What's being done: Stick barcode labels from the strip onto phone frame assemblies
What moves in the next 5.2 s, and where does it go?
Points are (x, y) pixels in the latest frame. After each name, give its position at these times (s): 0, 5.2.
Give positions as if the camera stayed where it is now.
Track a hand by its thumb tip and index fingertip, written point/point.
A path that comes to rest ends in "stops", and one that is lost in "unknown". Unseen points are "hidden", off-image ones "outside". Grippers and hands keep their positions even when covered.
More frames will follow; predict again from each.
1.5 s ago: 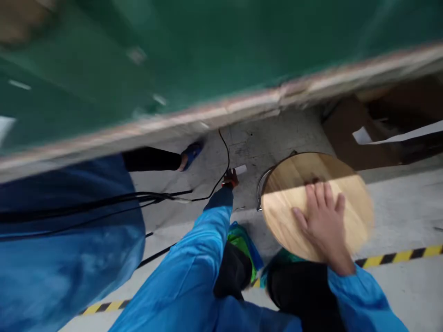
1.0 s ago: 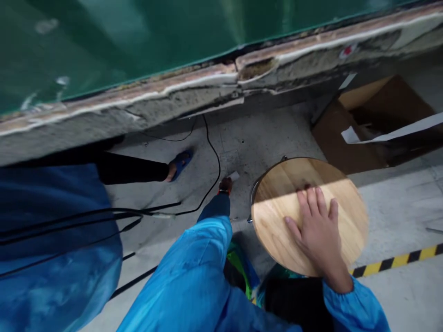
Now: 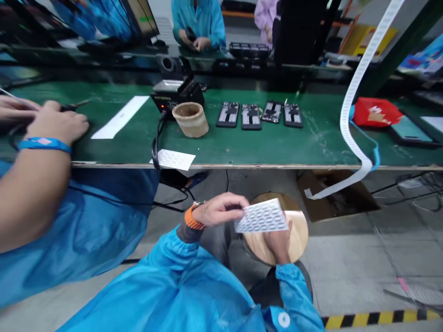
right hand: (266, 224)/(274, 212) (356, 90)/(361, 97)

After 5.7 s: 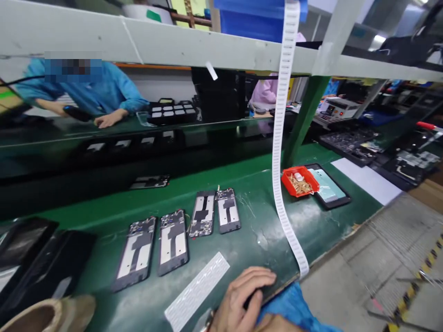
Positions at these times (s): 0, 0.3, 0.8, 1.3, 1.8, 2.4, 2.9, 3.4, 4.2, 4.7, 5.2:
long white barcode label strip: (278, 138) (278, 138) (264, 142) (257, 137) (251, 135) (253, 140) (249, 146) (253, 137) (240, 160) stops
black phone frame assembly: (150, 182) (150, 182) (150, 182) (150, 182) (150, 182) (150, 182) (150, 182) (150, 182) (187, 173) (184, 172) (130, 253)
white sticker sheet: (198, 290) (196, 284) (192, 274) stops
small barcode label: hidden hidden hidden hidden hidden hidden hidden (255, 196) (249, 187) (253, 184) (228, 212)
left hand: (258, 296)/(272, 281) (219, 290)/(227, 262) (250, 286)/(257, 257) (283, 255)/(278, 228) (275, 241)/(270, 224) (253, 196)/(255, 197) (254, 197)/(256, 198) (253, 196)/(257, 198) (194, 179)/(188, 167) (198, 176)/(188, 172) (163, 225)/(198, 212)

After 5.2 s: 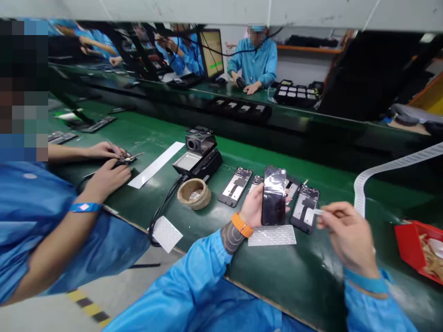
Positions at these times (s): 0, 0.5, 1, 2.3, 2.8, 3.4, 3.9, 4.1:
black phone frame assembly: (274, 196) (256, 179) (258, 179) (239, 177) (251, 182) (271, 192) (279, 200) (280, 203)
white sticker sheet: (272, 236) (272, 236) (272, 236) (272, 236) (271, 236) (296, 219) stops
small barcode label: (318, 212) (272, 226) (271, 224) hidden hidden hidden hidden hidden
left hand: (262, 182)/(286, 191) (265, 186)/(290, 191) (261, 185)/(286, 189) (253, 180)/(270, 180) (256, 183)/(273, 183) (265, 200)/(284, 201) (277, 215)/(290, 212) (279, 223)/(288, 223)
right hand: (321, 214)/(326, 212) (276, 223)/(279, 226) (275, 221)/(283, 217) (266, 230)/(266, 232) (263, 241)/(262, 235) (300, 212)/(303, 208) (299, 213)/(300, 205) (299, 214)/(300, 207)

